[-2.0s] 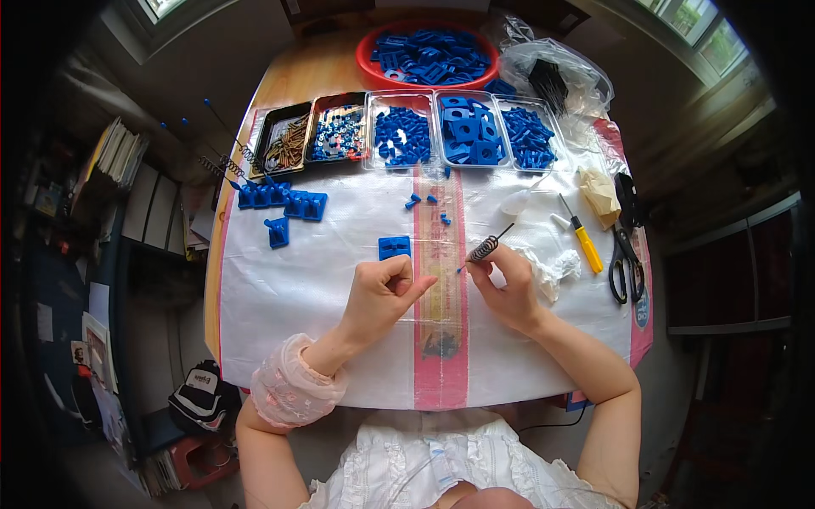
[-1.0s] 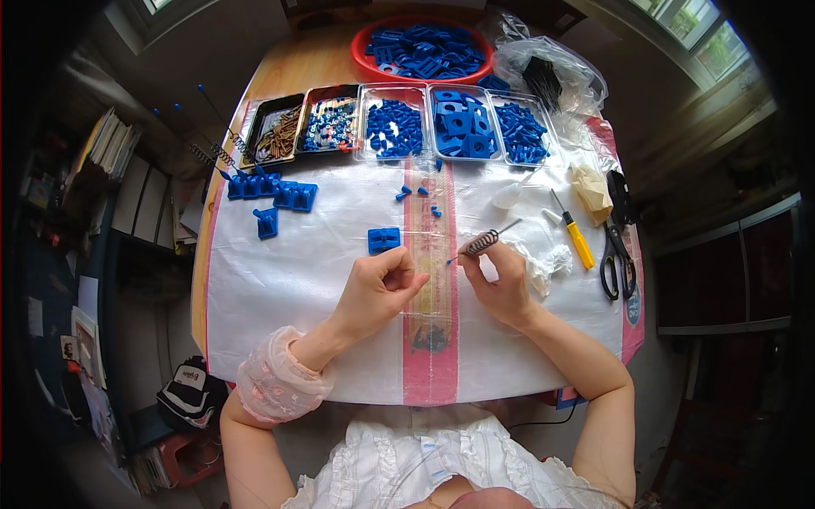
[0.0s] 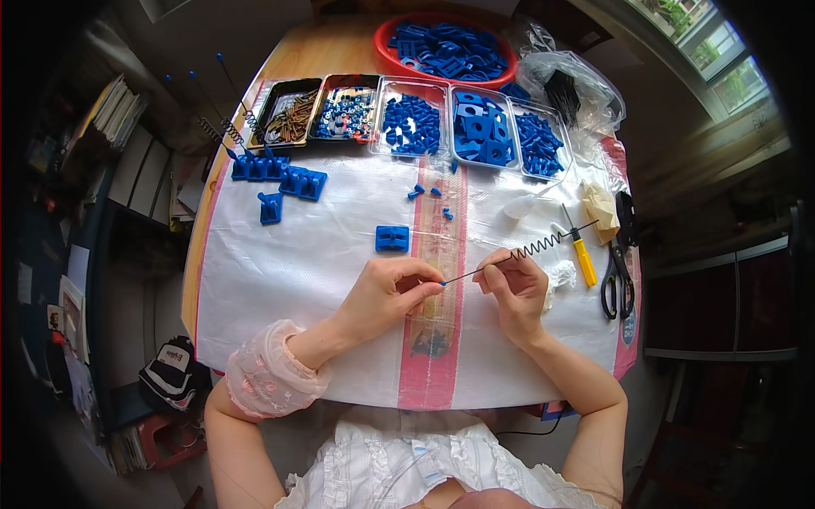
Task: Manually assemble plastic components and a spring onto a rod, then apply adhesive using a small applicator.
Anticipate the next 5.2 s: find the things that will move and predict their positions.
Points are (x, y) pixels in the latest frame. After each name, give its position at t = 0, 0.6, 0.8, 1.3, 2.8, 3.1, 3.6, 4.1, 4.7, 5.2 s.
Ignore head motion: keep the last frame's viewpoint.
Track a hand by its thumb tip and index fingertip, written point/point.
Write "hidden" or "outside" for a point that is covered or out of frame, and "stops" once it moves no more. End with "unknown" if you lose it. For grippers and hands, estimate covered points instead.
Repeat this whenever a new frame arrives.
black coiled spring rod with blue tip: (520, 253) (517, 257) (516, 256) (517, 252) (513, 252) (513, 251) (513, 250) (515, 252) (507, 251) (493, 252)
left hand: (437, 289)/(439, 284) (435, 291)/(438, 288) (435, 290)/(438, 287) (436, 289)/(436, 283) (436, 290)/(437, 287) (436, 290)/(438, 287) (436, 291)/(435, 288) (435, 293)/(436, 288) (444, 313)/(445, 307) (389, 201)/(386, 199)
right hand: (484, 269)/(482, 266) (479, 274)/(478, 274) (479, 272)/(478, 272) (485, 266)/(482, 260) (482, 264)/(479, 269) (482, 265)/(478, 264) (484, 263)/(480, 264) (484, 266)/(480, 265) (480, 279)/(478, 279) (468, 287)/(465, 283)

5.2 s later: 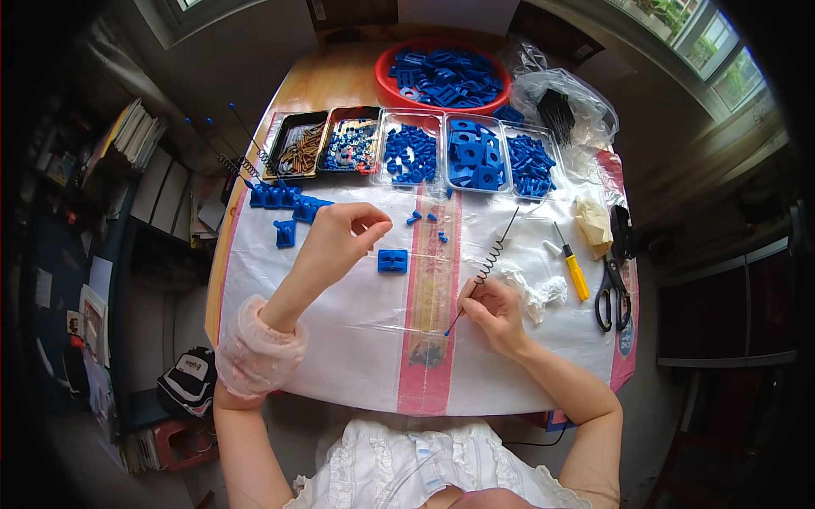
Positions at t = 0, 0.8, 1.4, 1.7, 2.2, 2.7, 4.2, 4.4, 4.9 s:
black coiled spring rod with blue tip: (485, 271) (479, 283) (465, 309) (465, 309) (465, 310) (468, 309) (471, 313) (467, 316) (465, 318)
small blue plastic cone: (410, 220) (408, 236) (389, 275) (391, 279) (391, 282) (393, 283) (401, 293) (407, 302) (418, 311)
left hand: (389, 227)/(388, 225) (404, 243)/(407, 234) (389, 284)/(393, 269) (390, 288)/(395, 272) (390, 289)/(396, 273) (391, 292)/(396, 278) (398, 301)/(403, 287) (406, 309)/(411, 298) (415, 318)/(421, 306)
right hand: (462, 304)/(460, 300) (460, 318)/(459, 313) (486, 322)/(491, 322) (485, 323)/(490, 322) (487, 323)/(492, 321) (490, 323)/(495, 323) (490, 327)/(495, 325) (487, 330)/(491, 327) (484, 332)/(489, 328)

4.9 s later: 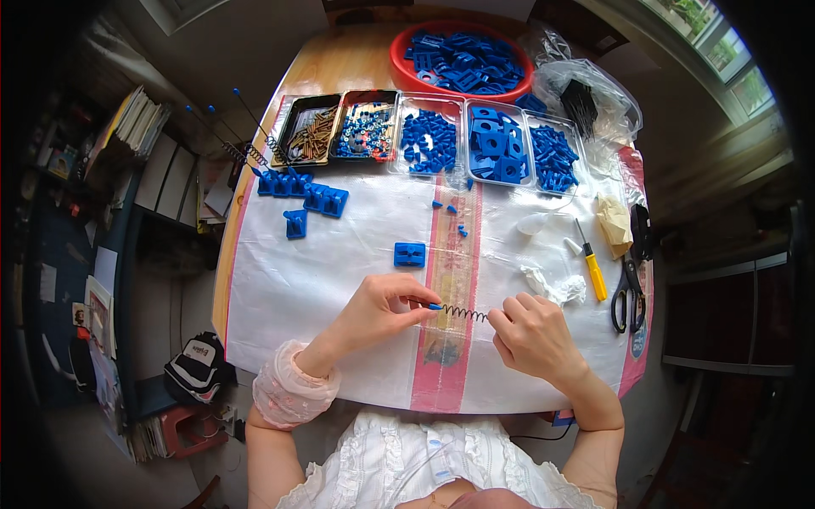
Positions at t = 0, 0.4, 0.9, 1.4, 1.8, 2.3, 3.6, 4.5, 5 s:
black coiled spring rod with blue tip: (483, 317) (485, 316) (476, 317) (472, 307) (479, 298) stops
small white glue bottle with needle tip: (531, 225) (531, 225) (531, 225) (531, 225) (531, 225) (531, 225) (535, 254) (532, 265) (528, 269)
crumpled white tissue: (555, 286) (555, 286) (555, 286) (552, 268) (566, 265) (559, 290) stops
left hand: (431, 314)/(437, 302) (428, 312)/(435, 299) (416, 308)/(426, 296) (416, 305)/(422, 294) (425, 303)/(424, 294) (424, 304)/(427, 295) (404, 267)/(402, 240) (408, 269)/(407, 245) (409, 270)/(409, 245)
right hand: (500, 330)/(505, 327) (500, 330)/(504, 325) (490, 329)/(500, 327) (558, 283)/(555, 281) (545, 297)/(544, 295) (535, 301)/(539, 297) (529, 261)/(533, 251) (535, 260)/(531, 260) (527, 263)/(527, 267)

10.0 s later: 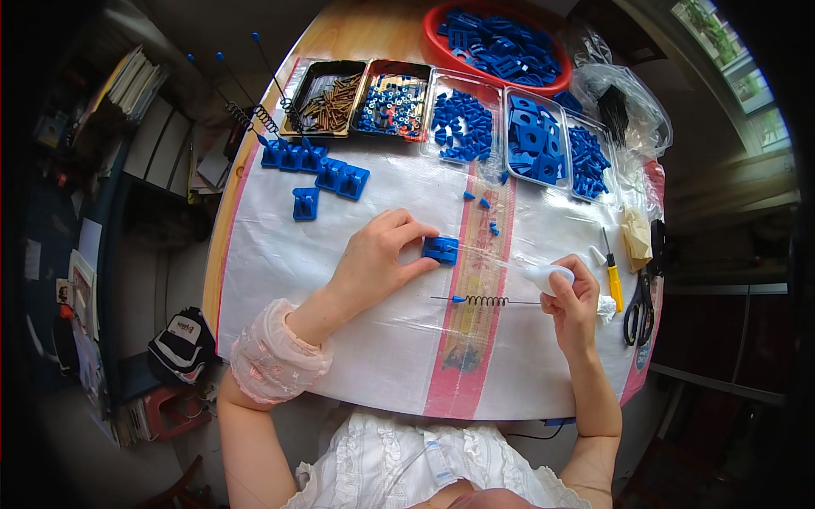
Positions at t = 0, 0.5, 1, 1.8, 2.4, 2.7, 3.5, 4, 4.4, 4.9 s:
small white glue bottle with needle tip: (551, 277) (551, 277) (553, 278) (552, 278) (551, 278) (552, 278) (624, 239) (639, 212) (584, 214) (564, 225)
right hand: (554, 270)/(551, 276) (551, 271)/(551, 276) (552, 271)/(552, 276) (552, 271)/(551, 276) (552, 271)/(552, 276) (554, 270)/(552, 276) (624, 246)/(621, 223) (635, 221)/(629, 206) (570, 220)/(576, 213) (553, 230)/(561, 224)

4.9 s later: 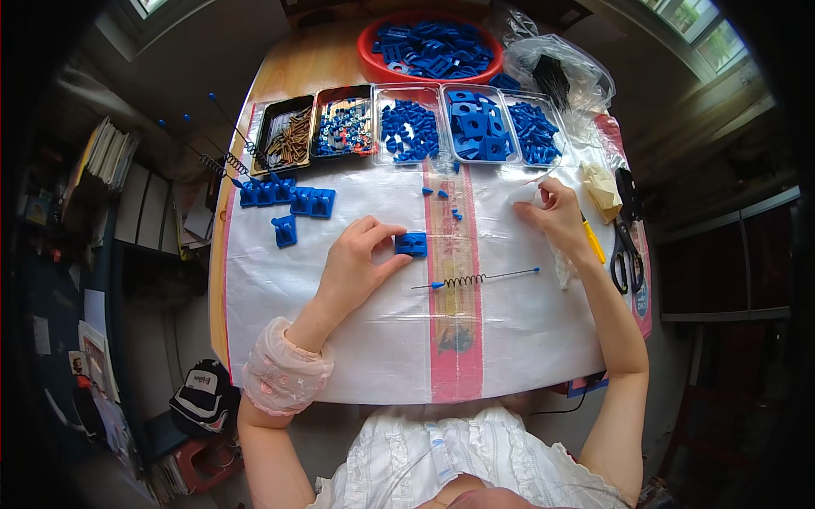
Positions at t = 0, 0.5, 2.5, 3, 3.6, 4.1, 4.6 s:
black coiled spring rod with blue tip: (479, 279) (479, 279) (501, 241) (492, 228) (479, 192) (478, 197) (474, 203)
small blue plastic cone: (437, 285) (437, 285) (450, 268) (448, 266) (439, 229) (438, 229) (434, 235)
left hand: (403, 259)/(401, 231) (391, 260)/(382, 237) (446, 278)/(449, 263) (445, 279)/(446, 263) (408, 257)/(400, 228) (412, 263)/(406, 234) (415, 264)/(409, 239)
right hand: (519, 205)/(526, 197) (517, 208)/(540, 204) (456, 272)/(451, 251) (453, 265)/(447, 242) (444, 228)/(435, 207) (444, 231)/(432, 214) (440, 235)/(429, 222)

